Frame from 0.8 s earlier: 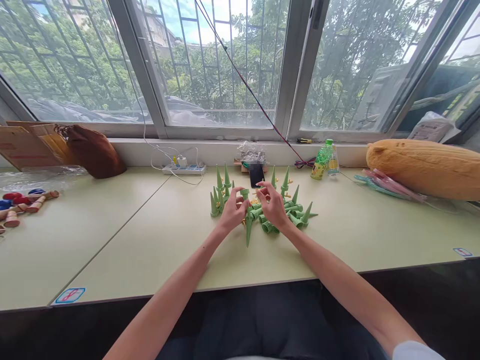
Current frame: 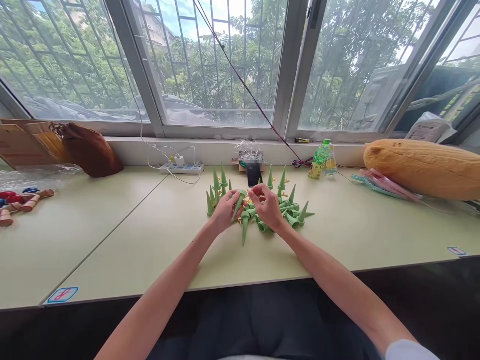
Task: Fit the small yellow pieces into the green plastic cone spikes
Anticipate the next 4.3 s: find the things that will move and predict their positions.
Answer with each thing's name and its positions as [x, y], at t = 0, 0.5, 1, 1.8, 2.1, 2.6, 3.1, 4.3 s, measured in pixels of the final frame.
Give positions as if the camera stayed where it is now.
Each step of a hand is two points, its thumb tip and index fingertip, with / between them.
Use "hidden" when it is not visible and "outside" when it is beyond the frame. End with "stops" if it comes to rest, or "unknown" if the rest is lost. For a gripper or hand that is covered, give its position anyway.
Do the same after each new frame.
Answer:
right hand: [250, 192]/[251, 194] [248, 197]/[249, 198] [246, 197]/[248, 200] [245, 199]/[247, 203] [245, 198]/[248, 206] [243, 200]/[245, 206] [246, 201]/[247, 208] [240, 205]/[242, 199]

